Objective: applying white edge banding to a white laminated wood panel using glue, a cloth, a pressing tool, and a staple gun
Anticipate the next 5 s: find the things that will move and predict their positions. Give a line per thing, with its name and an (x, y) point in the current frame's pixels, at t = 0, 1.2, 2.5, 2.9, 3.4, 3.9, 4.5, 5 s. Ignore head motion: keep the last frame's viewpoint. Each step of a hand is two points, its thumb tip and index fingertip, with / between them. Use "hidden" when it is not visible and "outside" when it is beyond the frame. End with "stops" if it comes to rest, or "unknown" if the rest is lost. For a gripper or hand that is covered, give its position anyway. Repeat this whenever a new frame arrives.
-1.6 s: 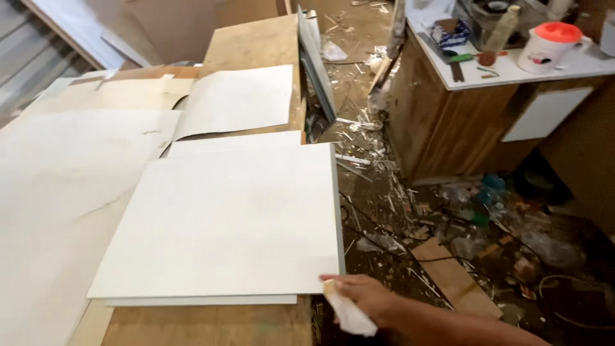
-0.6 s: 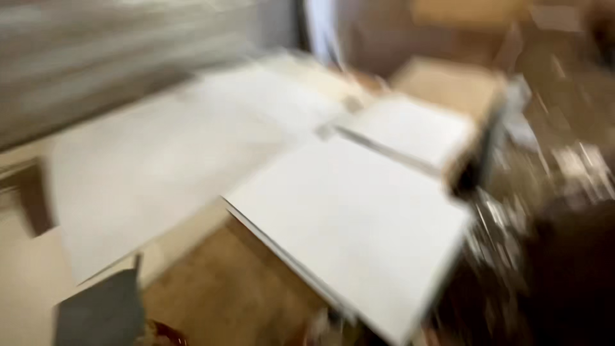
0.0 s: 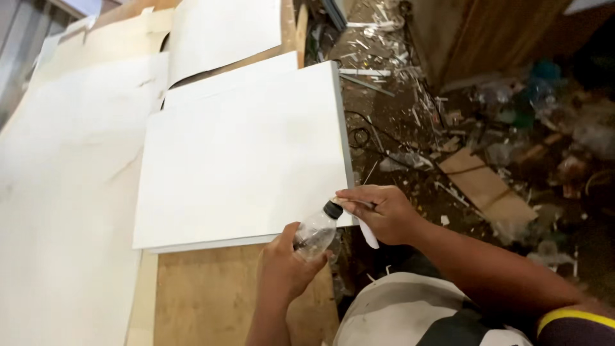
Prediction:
small white cloth: (363, 225) (365, 218) (356, 215) (360, 214) (357, 179) (348, 134) (338, 83) (334, 83)
clear plastic bottle with black cap: (315, 232) (317, 217) (240, 278) (252, 275) stops
left hand: (329, 252)/(303, 227) (322, 238)/(301, 222) (256, 270)/(233, 286) (307, 233)/(288, 231) (296, 180)/(270, 180) stops
right hand: (349, 206)/(339, 195) (358, 194)/(350, 188) (347, 226)/(348, 224) (359, 221)/(367, 221) (352, 186)/(361, 187) (341, 177)/(342, 176) (338, 84)/(345, 93) (333, 85)/(335, 89)

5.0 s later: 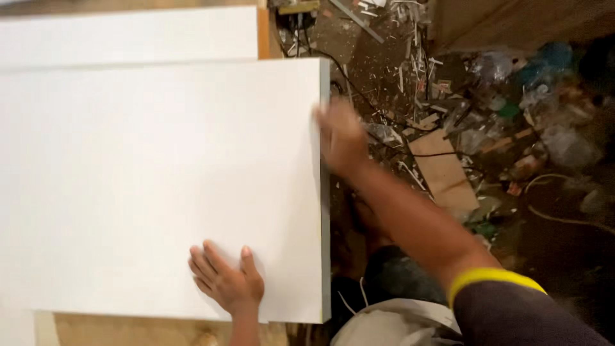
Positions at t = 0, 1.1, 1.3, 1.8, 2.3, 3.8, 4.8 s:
small white cloth: (320, 106) (333, 97) (331, 63) (332, 170) (332, 243) (335, 237) (340, 146)
right hand: (319, 112)/(320, 115) (335, 105)/(337, 126) (331, 78)/(332, 76) (331, 180)/(331, 181) (331, 246)/(331, 245) (335, 237)/(335, 237) (341, 154)/(340, 169)

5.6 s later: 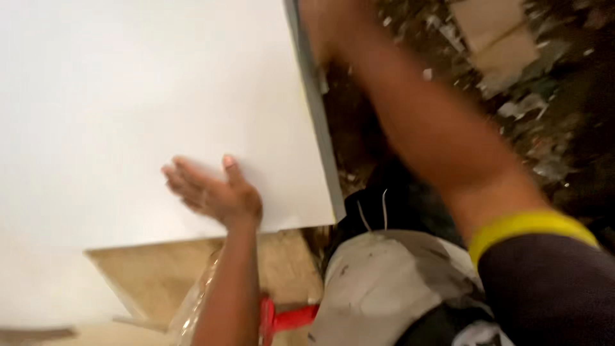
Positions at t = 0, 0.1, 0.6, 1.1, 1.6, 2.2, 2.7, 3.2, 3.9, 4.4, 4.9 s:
small white cloth: (308, 56) (309, 66) (325, 148) (359, 225) (336, 208) (338, 209) (332, 208) (333, 201) (334, 214) (332, 219) (330, 211)
left hand: (225, 155)/(173, 158) (224, 158)/(173, 162) (221, 151)/(172, 157) (221, 151)/(172, 159) (221, 146)/(171, 154) (218, 144)/(169, 153) (221, 141)/(169, 154) stops
right hand: outside/(313, 7) (316, 77)/(317, 86) (330, 154)/(337, 166) (357, 218)/(353, 206) (341, 220)/(339, 211) (344, 220)/(340, 214) (337, 219)/(333, 208) (335, 214)/(333, 203) (335, 217)/(337, 213) (336, 221)/(334, 219) (333, 220)/(330, 211)

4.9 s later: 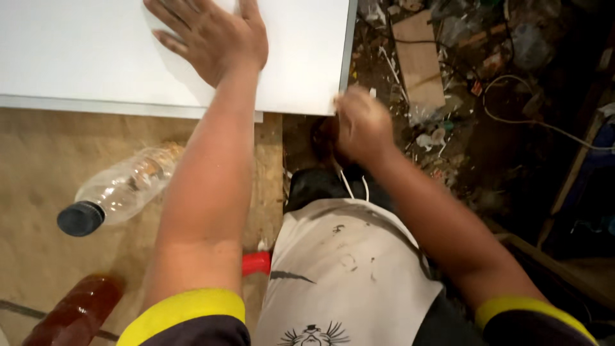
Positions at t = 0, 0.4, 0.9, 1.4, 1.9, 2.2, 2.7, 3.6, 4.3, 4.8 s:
small white cloth: (338, 100) (334, 110) (336, 115) (328, 103) (340, 112) (336, 110) (335, 109) (339, 113) (331, 106) (341, 68)
right hand: (340, 109)/(336, 103) (341, 112)/(336, 115) (338, 117)/(336, 111) (330, 117)/(335, 110) (343, 124)/(338, 113) (336, 117)/(335, 110) (334, 117)/(332, 112) (335, 115)/(336, 110) (336, 112)/(339, 102) (342, 91)/(334, 87)

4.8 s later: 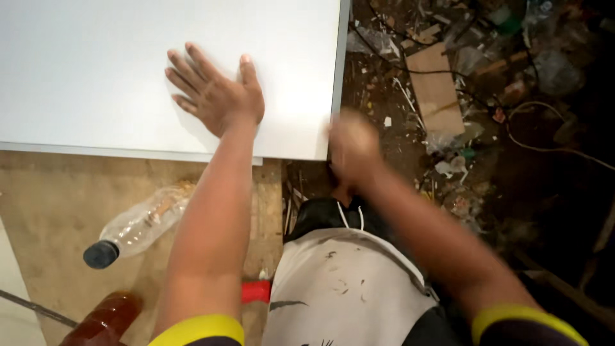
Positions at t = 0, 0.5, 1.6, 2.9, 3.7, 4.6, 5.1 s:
small white cloth: (334, 119) hidden (328, 73) (331, 17) (337, 30) (334, 62) (330, 28)
left hand: (243, 57)/(186, 46) (248, 66)/(190, 53) outside outside outside outside outside
right hand: (335, 139)/(329, 135) (331, 101)/(329, 105) (328, 79)/(332, 76) (330, 21)/(336, 31) (336, 40)/(339, 57) (331, 64)/(333, 65) (336, 36)/(333, 40)

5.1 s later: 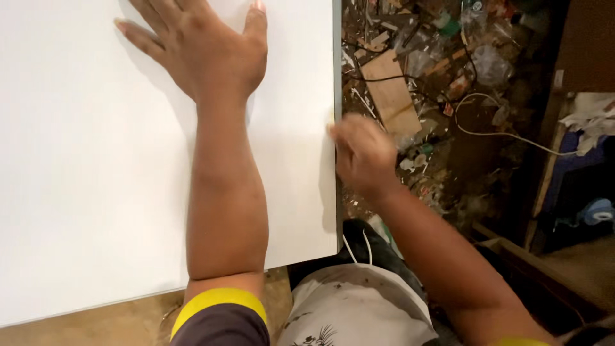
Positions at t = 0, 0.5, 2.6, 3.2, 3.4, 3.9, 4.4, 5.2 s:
small white cloth: (331, 128) (335, 154) (363, 237) (328, 112) (330, 98) (329, 88) (331, 126) (330, 109)
left hand: (258, 4)/outside (259, 8)/outside (263, 25)/outside (259, 8)/outside (255, 12)/outside stops
right hand: (338, 137)/(335, 139) (336, 155)/(337, 155) (359, 229)/(360, 221) (332, 117)/(333, 130) (332, 95)/(333, 107) (334, 97)/(334, 116) (333, 123)/(334, 137) (332, 114)/(333, 129)

